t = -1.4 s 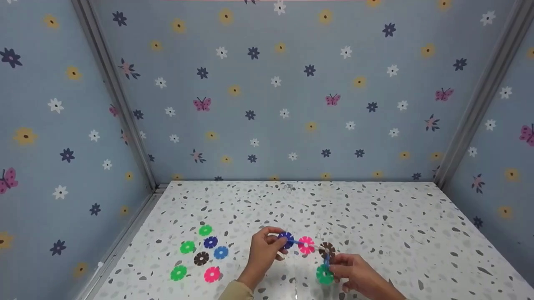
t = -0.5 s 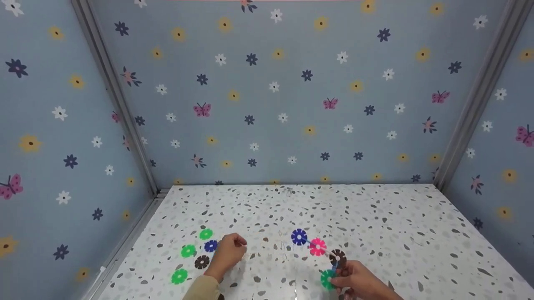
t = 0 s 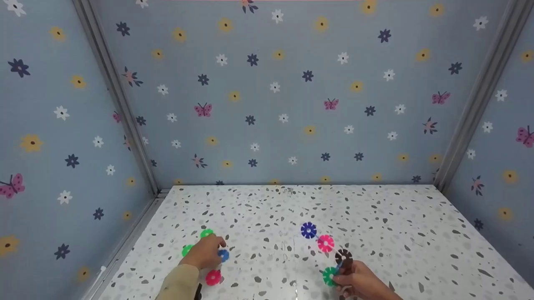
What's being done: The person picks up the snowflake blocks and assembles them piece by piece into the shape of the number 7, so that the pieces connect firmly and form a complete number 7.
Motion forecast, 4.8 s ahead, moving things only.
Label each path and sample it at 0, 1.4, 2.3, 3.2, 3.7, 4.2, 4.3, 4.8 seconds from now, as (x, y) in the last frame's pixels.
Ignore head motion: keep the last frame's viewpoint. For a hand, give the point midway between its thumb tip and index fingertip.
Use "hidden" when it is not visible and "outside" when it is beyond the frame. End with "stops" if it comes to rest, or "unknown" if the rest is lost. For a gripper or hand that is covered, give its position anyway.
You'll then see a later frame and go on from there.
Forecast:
light blue snowflake block: (223, 255) (249, 250) (297, 265) (305, 266) (310, 267) (314, 268) (314, 268) (320, 268)
left hand: (216, 250) (246, 246) (290, 260) unknown
right hand: (328, 272) (327, 263) (323, 257) unknown

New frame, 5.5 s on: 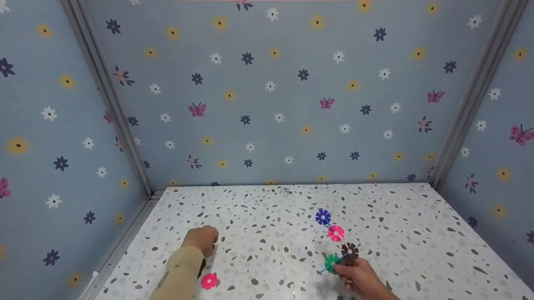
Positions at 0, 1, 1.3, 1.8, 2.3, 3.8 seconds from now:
light blue snowflake block: (324, 270) (322, 271) (321, 270) (320, 268) (319, 266) (317, 259)
dark blue snowflake block: hidden (210, 246) (218, 241) (241, 244) (264, 252) (304, 263)
left hand: (207, 241) (200, 241) (212, 239) (236, 242) (260, 251) (298, 255)
right hand: (330, 262) (327, 264) (327, 264) (326, 260) (325, 259) (321, 254)

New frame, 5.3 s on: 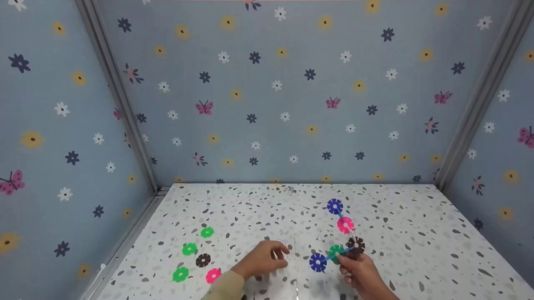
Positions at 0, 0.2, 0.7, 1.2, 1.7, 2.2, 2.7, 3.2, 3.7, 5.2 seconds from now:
light blue snowflake block: (327, 257) (327, 260) (332, 262) (335, 264) (337, 262) (337, 261) (336, 261) (334, 261) (334, 260) (327, 256)
dark blue snowflake block: (318, 262) (318, 265) (324, 267) (327, 270) (329, 267) (328, 266) (327, 266) (325, 266) (325, 265) (318, 261)
bright green snowflake block: (207, 232) (207, 232) (207, 232) (207, 232) (210, 230) (211, 230) (210, 233) (221, 228) (255, 236) (303, 264)
left hand: (282, 254) (262, 245) (216, 233) (199, 230) (205, 226) (205, 226) (202, 232) (216, 223) (252, 233) (300, 262)

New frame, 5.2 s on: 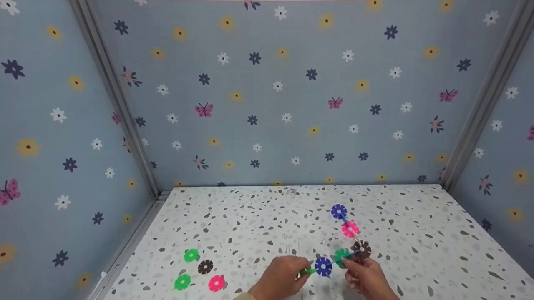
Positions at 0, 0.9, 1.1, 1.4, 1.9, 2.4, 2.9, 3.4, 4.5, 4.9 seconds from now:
multicolored snowflake block assembly: (355, 247) (356, 246) (355, 245) (356, 245) (355, 236) (351, 229) (356, 228) stops
light blue snowflake block: (333, 262) (331, 260) (331, 261) (331, 261) (335, 256) (337, 253) (343, 256) stops
dark blue snowflake block: (323, 267) (322, 264) (321, 266) (322, 265) (326, 262) (329, 262) (336, 264) stops
bright green snowflake block: (308, 271) (309, 269) (310, 270) (311, 270) (315, 269) (323, 270) (331, 275) (329, 275) (329, 277) (330, 272)
pink snowflake block: (217, 283) (217, 283) (217, 283) (217, 283) (217, 283) (217, 283) (217, 283) (217, 283) (244, 265) (271, 263)
left hand: (305, 268) (302, 267) (303, 268) (306, 268) (309, 266) (316, 271) (267, 271) (215, 277) (235, 263) (266, 263)
right hand: (338, 257) (338, 256) (339, 256) (338, 257) (331, 252) (325, 257) (333, 261) stops

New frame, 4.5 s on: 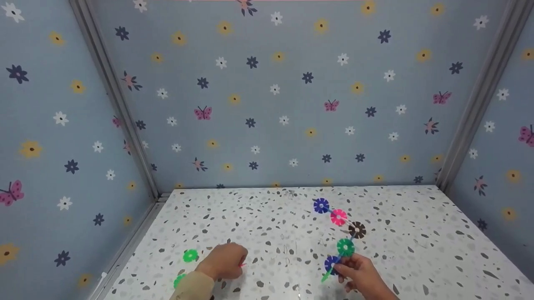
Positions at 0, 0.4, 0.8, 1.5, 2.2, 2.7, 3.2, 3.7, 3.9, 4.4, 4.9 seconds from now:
multicolored snowflake block assembly: (351, 231) (354, 230) (357, 229) (370, 237) (368, 239) (369, 236) (370, 236) (372, 235) (371, 235) stops
light blue snowflake block: (340, 257) (341, 253) (340, 251) (346, 250) (345, 252) (347, 251) (349, 252) (351, 253) (351, 253) stops
dark blue snowflake block: (333, 265) (333, 261) (332, 257) (335, 253) (336, 256) (337, 256) (340, 257) (342, 258) (342, 258) (340, 261) (340, 262)
bright green snowflake block: (325, 276) (326, 271) (324, 266) (324, 258) (326, 261) (329, 262) (332, 263) (334, 264) (333, 265) (332, 267) (332, 269)
pink snowflake block: (242, 264) (268, 263) (289, 264) (308, 263) (312, 265) (316, 267) (321, 269) (324, 270) (324, 271) (322, 274) (322, 275)
left hand: (232, 262) (263, 262) (288, 262) (302, 255) (308, 257) (312, 260) (300, 261) (251, 253) (231, 254) (203, 260) (199, 264)

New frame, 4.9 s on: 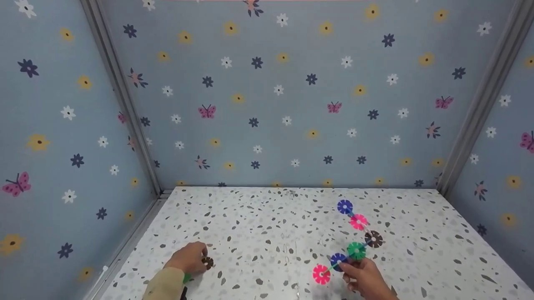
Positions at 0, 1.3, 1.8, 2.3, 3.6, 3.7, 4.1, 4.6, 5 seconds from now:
dark blue snowflake block: (339, 262) (335, 259) (332, 257) (332, 254) (330, 253) (330, 253) (332, 253) (336, 255) (337, 255)
bright green snowflake block: (330, 268) (326, 265) (323, 262) (324, 258) (321, 257) (321, 257) (323, 256) (326, 259) (328, 259)
pink snowflake block: (321, 274) (317, 270) (313, 267) (313, 262) (311, 261) (310, 260) (313, 260) (316, 262) (318, 264)
brown snowflake block: (207, 262) (251, 249) (283, 259) (297, 266) (297, 267) (297, 266) (301, 266) (304, 268) (305, 270)
left hand: (199, 261) (250, 245) (279, 253) (290, 266) (293, 263) (292, 262) (278, 256) (243, 239) (214, 232)
right hand: (335, 260) (332, 258) (328, 255) (328, 252) (324, 252) (325, 251) (328, 251) (331, 253) (333, 254)

